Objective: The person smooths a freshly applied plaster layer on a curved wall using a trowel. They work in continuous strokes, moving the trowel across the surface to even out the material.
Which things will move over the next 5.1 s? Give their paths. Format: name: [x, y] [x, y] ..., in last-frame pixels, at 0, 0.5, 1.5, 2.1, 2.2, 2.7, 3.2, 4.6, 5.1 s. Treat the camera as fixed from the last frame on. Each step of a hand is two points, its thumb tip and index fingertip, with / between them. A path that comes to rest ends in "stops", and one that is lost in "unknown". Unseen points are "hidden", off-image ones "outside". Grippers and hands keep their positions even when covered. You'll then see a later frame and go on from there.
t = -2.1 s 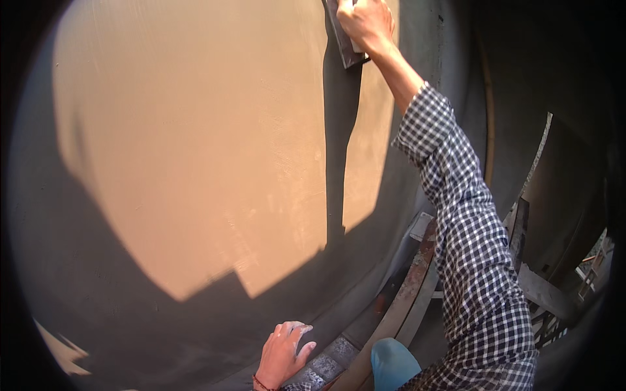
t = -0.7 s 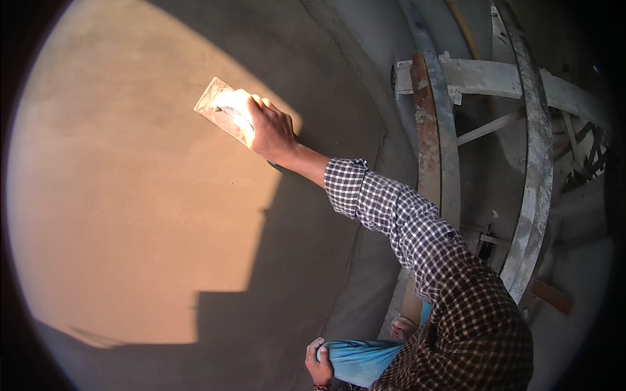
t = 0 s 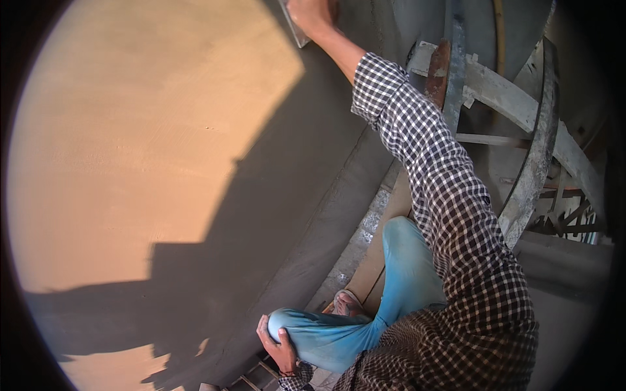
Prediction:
rectangular plastering trowel with white handle: [298, 15] [215, 9] [346, 23] [337, 65] [338, 106] [364, 126] [364, 72] [345, 65] [366, 61]
left hand: [283, 329]/[267, 318] [327, 304]/[289, 287] [334, 278]/[316, 258] [302, 276]/[283, 262] [298, 263]/[283, 252] [284, 266]/[272, 257] [278, 271]/[266, 262] stops
right hand: outside [222, 15]/outside outside [333, 72]/[353, 48] [336, 115]/[351, 90] [365, 122]/[379, 111] [369, 58]/[382, 48] [346, 77]/[363, 56] [368, 59]/[384, 47]

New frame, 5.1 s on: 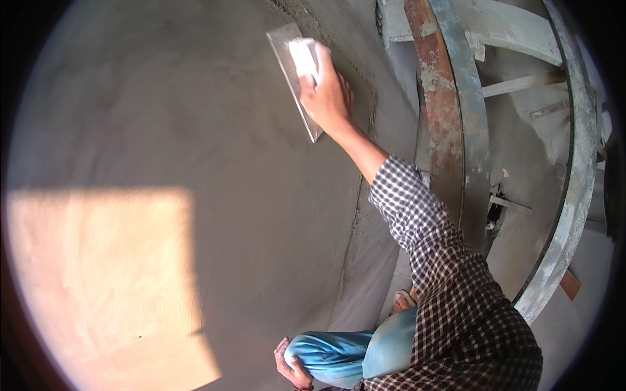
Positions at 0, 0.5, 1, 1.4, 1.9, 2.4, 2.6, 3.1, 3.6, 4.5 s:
rectangular plastering trowel with white handle: [303, 80] [309, 112] [257, 110] [249, 109] [199, 97] [208, 59] [305, 111] [310, 153] [299, 144] [292, 77]
right hand: [303, 77]/[316, 47] [309, 106]/[323, 77] [265, 118]/[268, 65] [252, 113]/[259, 58] [214, 107]/[197, 62] [213, 59]/[209, 15] [306, 108]/[317, 78] [310, 152]/[323, 124] [302, 155]/[310, 123] [293, 84]/[300, 48]

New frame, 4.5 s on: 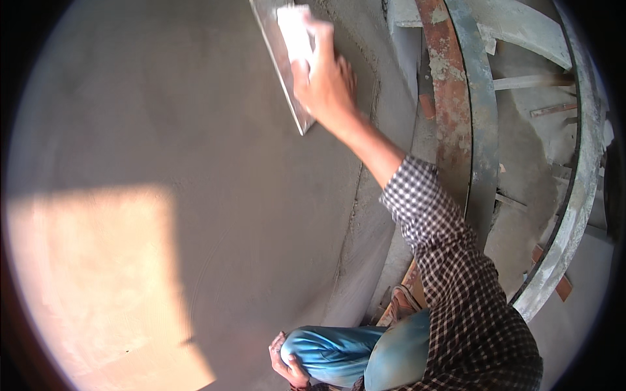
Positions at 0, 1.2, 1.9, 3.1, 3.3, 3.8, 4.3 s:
rectangular plastering trowel with white handle: [295, 54] [277, 128] [337, 121] [358, 150] [317, 124] [353, 102] [360, 101]
right hand: [296, 61]/[307, 21] [287, 137]/[296, 104] [341, 115]/[359, 95] [360, 147]/[372, 131] [322, 129]/[339, 99] [352, 102]/[368, 82] [357, 103]/[375, 88]

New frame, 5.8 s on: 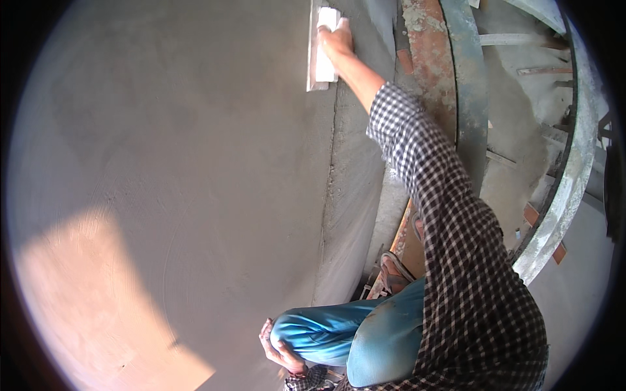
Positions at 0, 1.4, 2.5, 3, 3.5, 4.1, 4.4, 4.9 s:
rectangular plastering trowel with white handle: [322, 44] [284, 57] [225, 85] [262, 51] [298, 125] [291, 82] [281, 108] [231, 136]
right hand: [318, 29]/[333, 24] [276, 43]/[295, 21] [239, 88]/[238, 63] [260, 46]/[270, 19] [295, 123]/[308, 97] [289, 71]/[309, 44] [276, 97]/[287, 66] [239, 148]/[247, 103]

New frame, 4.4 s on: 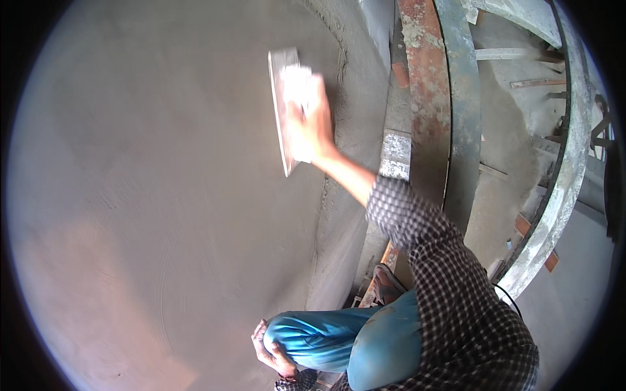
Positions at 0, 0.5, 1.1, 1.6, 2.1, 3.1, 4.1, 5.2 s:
rectangular plastering trowel with white handle: [291, 110] [243, 134] [333, 60] [338, 50] [339, 60] [332, 72] [298, 109] [320, 73]
right hand: [287, 100]/[301, 69] [250, 147]/[262, 104] [326, 48]/[343, 41] [334, 35]/[346, 32] [335, 49]/[350, 43] [329, 58]/[352, 47] [299, 89]/[317, 70] [317, 54]/[331, 43]

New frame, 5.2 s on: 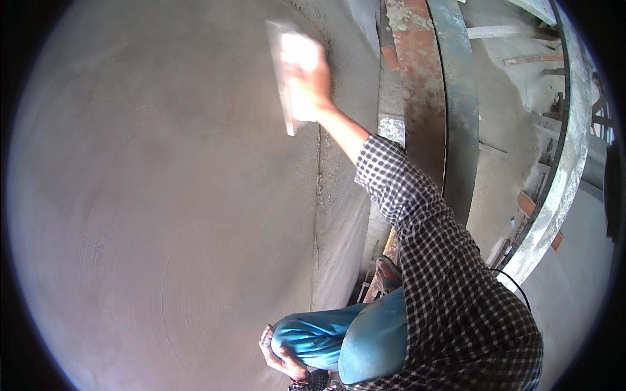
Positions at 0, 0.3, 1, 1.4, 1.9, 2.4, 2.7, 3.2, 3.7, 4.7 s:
rectangular plastering trowel with white handle: [292, 76] [283, 71] [144, 149] [78, 105] [43, 225] [284, 144] [189, 157] [295, 159] [314, 95] [312, 109]
left hand: [280, 345]/[273, 330] [282, 345]/[275, 329] [287, 342]/[279, 327] [293, 335]/[283, 322] [287, 343]/[275, 333] [292, 345]/[283, 330] [285, 345]/[277, 330] [279, 343]/[272, 326] [282, 349]/[276, 335] [280, 347]/[274, 333]
right hand: [286, 58]/[299, 44] [278, 53]/[299, 32] [150, 151]/[137, 102] [60, 127]/[56, 113] unknown

